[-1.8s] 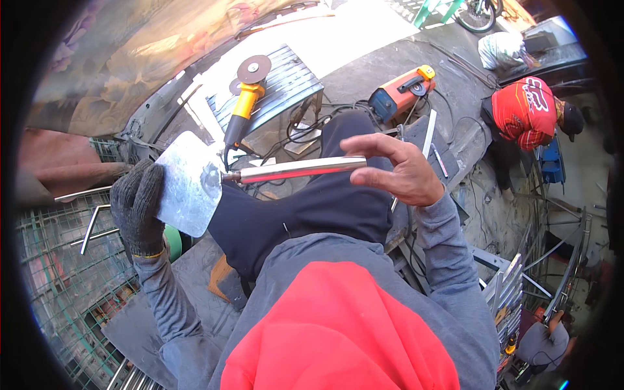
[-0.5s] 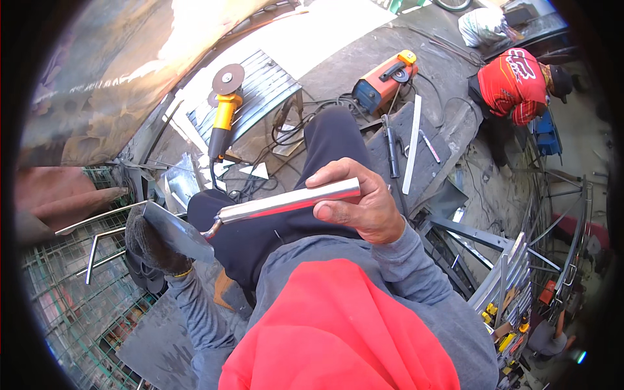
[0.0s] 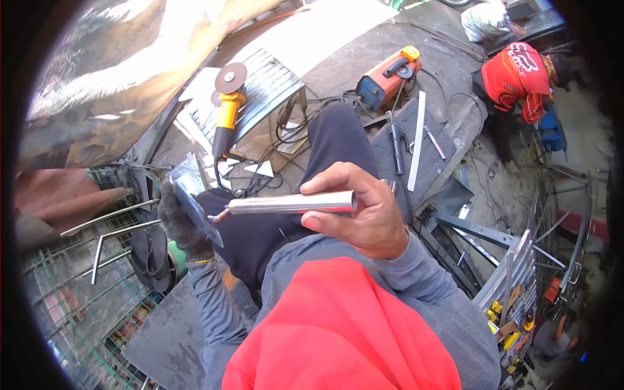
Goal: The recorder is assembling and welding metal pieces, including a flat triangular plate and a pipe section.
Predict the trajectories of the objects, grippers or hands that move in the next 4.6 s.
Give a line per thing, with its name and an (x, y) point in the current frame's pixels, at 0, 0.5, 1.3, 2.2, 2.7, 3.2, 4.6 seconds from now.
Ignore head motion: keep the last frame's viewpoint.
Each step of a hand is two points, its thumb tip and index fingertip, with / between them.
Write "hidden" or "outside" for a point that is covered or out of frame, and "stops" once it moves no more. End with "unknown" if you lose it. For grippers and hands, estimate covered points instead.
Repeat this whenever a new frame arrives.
metal trowel with triangular blade and pipe handle: (210, 220) (268, 186) (233, 182) (216, 149) (226, 95) (212, 131) (195, 153)
left hand: (188, 196)/(166, 186) (274, 186)/(267, 172) (222, 192)/(204, 173) (147, 147)/(139, 129) (267, 164)/(257, 144) (214, 175)/(201, 170) (222, 182)/(237, 189)
right hand: (306, 230)/(308, 195) (276, 217)/(291, 188) (352, 174)/(360, 134) (321, 189)/(319, 171) (279, 205)/(277, 185) (316, 177)/(318, 173) (312, 173)/(316, 171)

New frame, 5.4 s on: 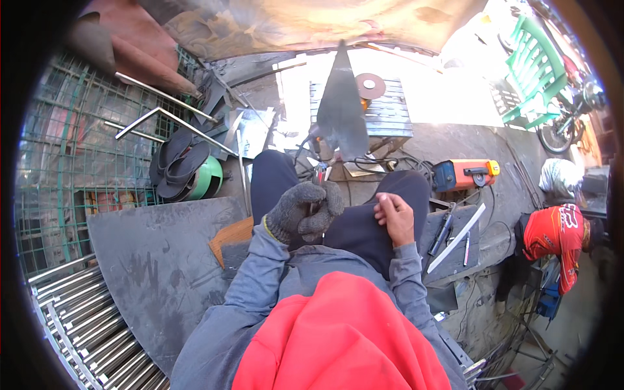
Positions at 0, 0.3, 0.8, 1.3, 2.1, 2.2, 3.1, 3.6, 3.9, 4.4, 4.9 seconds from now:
metal trowel with triangular blade and pipe handle: (339, 144) (372, 165) (373, 176) (363, 178) (350, 183) (349, 182) (368, 184) (358, 187) (360, 168) (382, 174) (376, 191)
left hand: (307, 190)/(326, 207) (348, 206)/(340, 202) (355, 198)/(347, 197) (338, 186)/(336, 177) (331, 182)/(331, 169) (332, 182)/(333, 170) (316, 161)/(298, 159) (292, 134)/(280, 131) (294, 133)/(279, 117) (341, 197)/(328, 187) (342, 215)/(333, 203)
right hand: (382, 196)/(377, 200) (430, 161)/(422, 152) (403, 174)/(413, 169) (394, 204)/(400, 187) (385, 222)/(381, 200) (385, 222)/(379, 200) (415, 229)/(417, 216) (414, 238)/(421, 226) (418, 230)/(419, 208) (415, 159)/(416, 158) (399, 161)/(405, 156)

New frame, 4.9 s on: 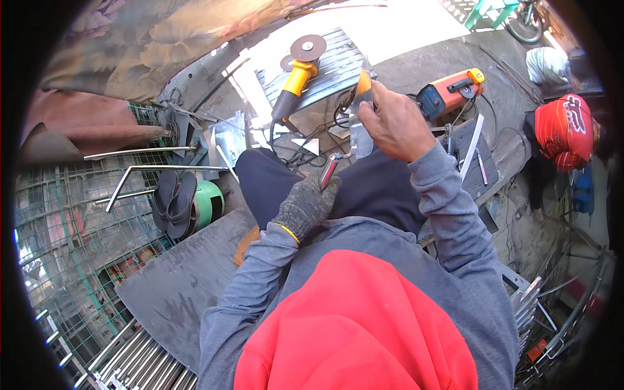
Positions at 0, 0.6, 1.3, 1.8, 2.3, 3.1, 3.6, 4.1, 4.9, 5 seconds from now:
metal trowel with triangular blade and pipe handle: (358, 144) (327, 110) (349, 139) (352, 148) (342, 119) (314, 95) (314, 101) (314, 101) (300, 93) (292, 92)
left hand: (336, 182)/(325, 173) (311, 160)/(300, 142) (318, 163)/(308, 152) (332, 171)/(328, 165) (284, 144)/(281, 127) (250, 113)/(246, 100) (244, 100)/(243, 100) (247, 101)/(247, 105) (329, 139)/(328, 140) (321, 132)/(320, 139)
right hand: (364, 104)/(370, 98) (464, 113)/(451, 121) (368, 115)/(389, 118) (351, 121)/(362, 115) (388, 86)/(383, 103) (414, 138)/(397, 144) (410, 140)/(399, 141) (414, 139)/(404, 139) (415, 139)/(406, 138) unknown

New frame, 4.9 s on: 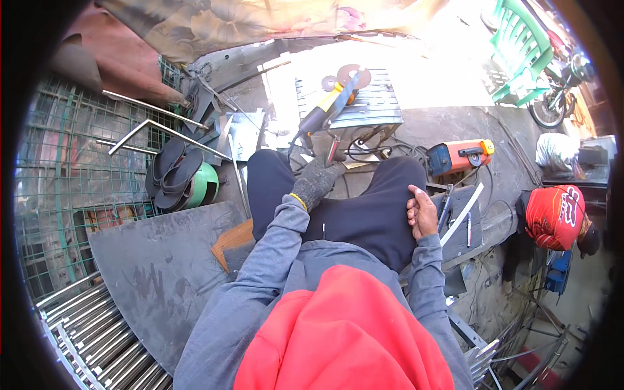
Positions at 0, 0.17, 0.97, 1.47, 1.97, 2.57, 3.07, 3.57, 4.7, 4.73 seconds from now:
metal trowel with triangular blade and pipe handle: (332, 117) (326, 113) (314, 121) (308, 119) (242, 86) (170, 42) (123, 32) outside (448, 97) (447, 99)
left hand: (344, 167)/(342, 168) (339, 159)/(336, 165) (323, 167)/(319, 184) (317, 170)/(313, 193) (254, 127)/(247, 134) (152, 98)/(139, 101) (116, 88)/(99, 92) (83, 53)/(83, 42) (419, 160)/(416, 159) (417, 160)/(417, 158)

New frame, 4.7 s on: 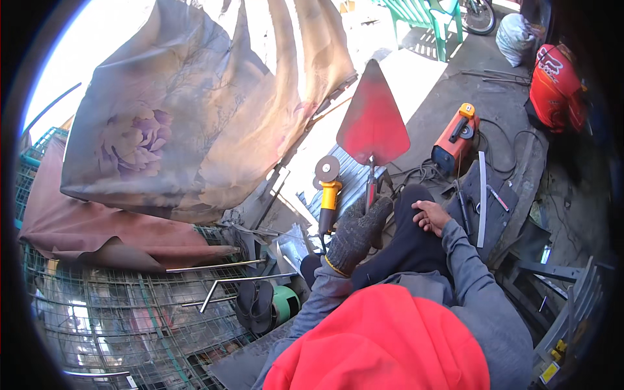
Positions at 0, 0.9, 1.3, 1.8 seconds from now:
metal trowel with triangular blade and pipe handle: (372, 151) (327, 166) (345, 199) (324, 222)
left hand: (384, 213)/(385, 209) (351, 201)/(354, 205) (374, 238)/(376, 234) (294, 218)/(293, 202)
right hand: (419, 202)/(413, 209) (413, 182)/(409, 186) (339, 174)/(340, 166) (307, 202)/(300, 198)

